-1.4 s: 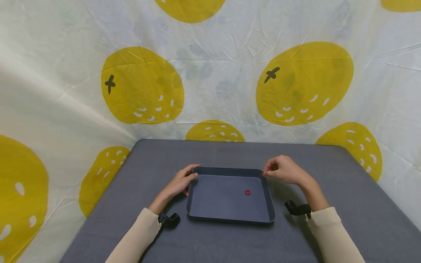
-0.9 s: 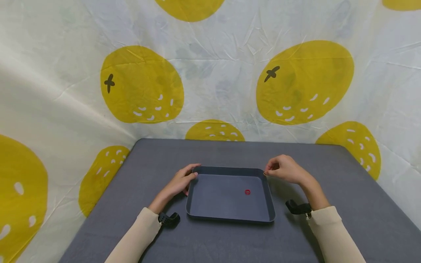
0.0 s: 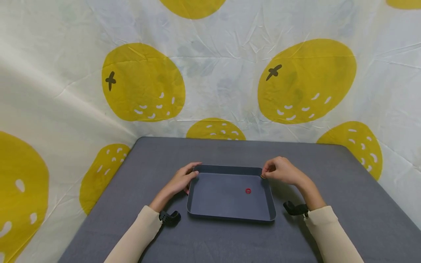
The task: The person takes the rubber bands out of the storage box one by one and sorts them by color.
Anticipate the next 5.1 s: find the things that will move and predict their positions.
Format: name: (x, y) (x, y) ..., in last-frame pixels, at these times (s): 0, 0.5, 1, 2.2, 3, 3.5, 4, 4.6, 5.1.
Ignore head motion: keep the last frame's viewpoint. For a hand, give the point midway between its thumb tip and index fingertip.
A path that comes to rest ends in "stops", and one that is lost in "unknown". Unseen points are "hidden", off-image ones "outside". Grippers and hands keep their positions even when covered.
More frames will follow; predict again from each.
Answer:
yellow rubber band: (262, 177) (262, 177) (262, 176) (269, 176) (303, 175) (310, 179) stops
right hand: (268, 177) (268, 177) (268, 176) (274, 175) (309, 174) (316, 181) (316, 179) (309, 163) (299, 159)

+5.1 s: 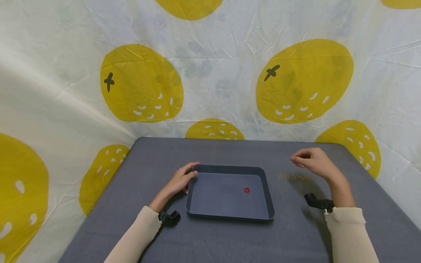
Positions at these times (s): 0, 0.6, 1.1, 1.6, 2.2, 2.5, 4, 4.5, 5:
right hand: (297, 160) (289, 162) (289, 162) (288, 162) (284, 166) (284, 166) (269, 168) (259, 171) (249, 177)

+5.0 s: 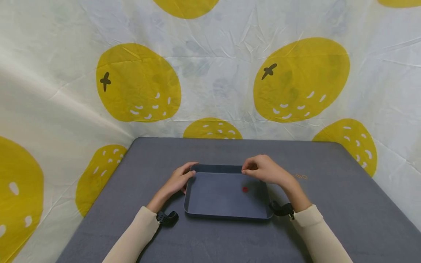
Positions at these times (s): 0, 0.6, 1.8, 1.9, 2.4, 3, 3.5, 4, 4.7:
small stack of red rubber bands: (245, 189) (245, 189) (245, 190) (245, 190) (243, 192) (238, 193) stops
right hand: (247, 175) (242, 182) (248, 189) (248, 190) (248, 193) (244, 192) (242, 191) (243, 186) (242, 185)

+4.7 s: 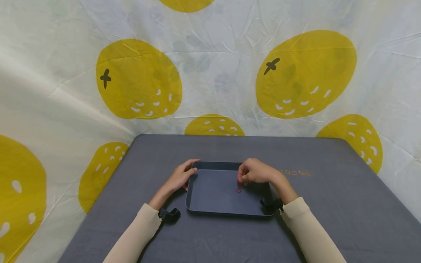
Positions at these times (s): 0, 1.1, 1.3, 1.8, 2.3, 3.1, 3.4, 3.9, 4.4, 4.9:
red rubber band: (239, 183) (238, 188) (238, 187) (239, 187) (241, 182) (265, 171) (268, 173) (269, 174) (270, 176) (271, 178)
right hand: (244, 182) (244, 187) (244, 187) (245, 186) (248, 181) (271, 172) (273, 173) (275, 174) (277, 176) (279, 178)

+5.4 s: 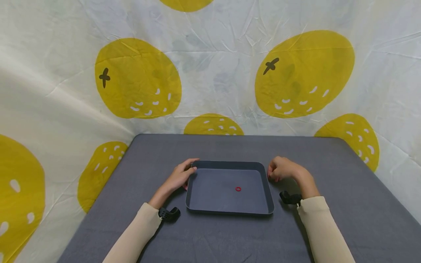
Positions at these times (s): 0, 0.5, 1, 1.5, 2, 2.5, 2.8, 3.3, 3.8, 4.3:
red rubber band: (269, 178) (269, 178) (269, 179) (273, 179) (278, 180) (282, 180) stops
right hand: (276, 179) (276, 179) (276, 180) (280, 180) (284, 180) (289, 181) (289, 180) (290, 175) (271, 164) (245, 173)

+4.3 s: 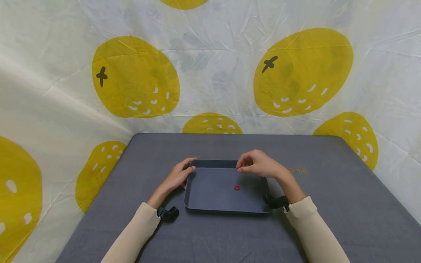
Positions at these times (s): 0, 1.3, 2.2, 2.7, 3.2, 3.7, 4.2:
red rubber band: hidden (237, 188) (238, 179) (250, 176) (274, 173) (289, 176) (290, 181)
right hand: (244, 172) (243, 187) (242, 178) (254, 176) (278, 173) (294, 175) (295, 181)

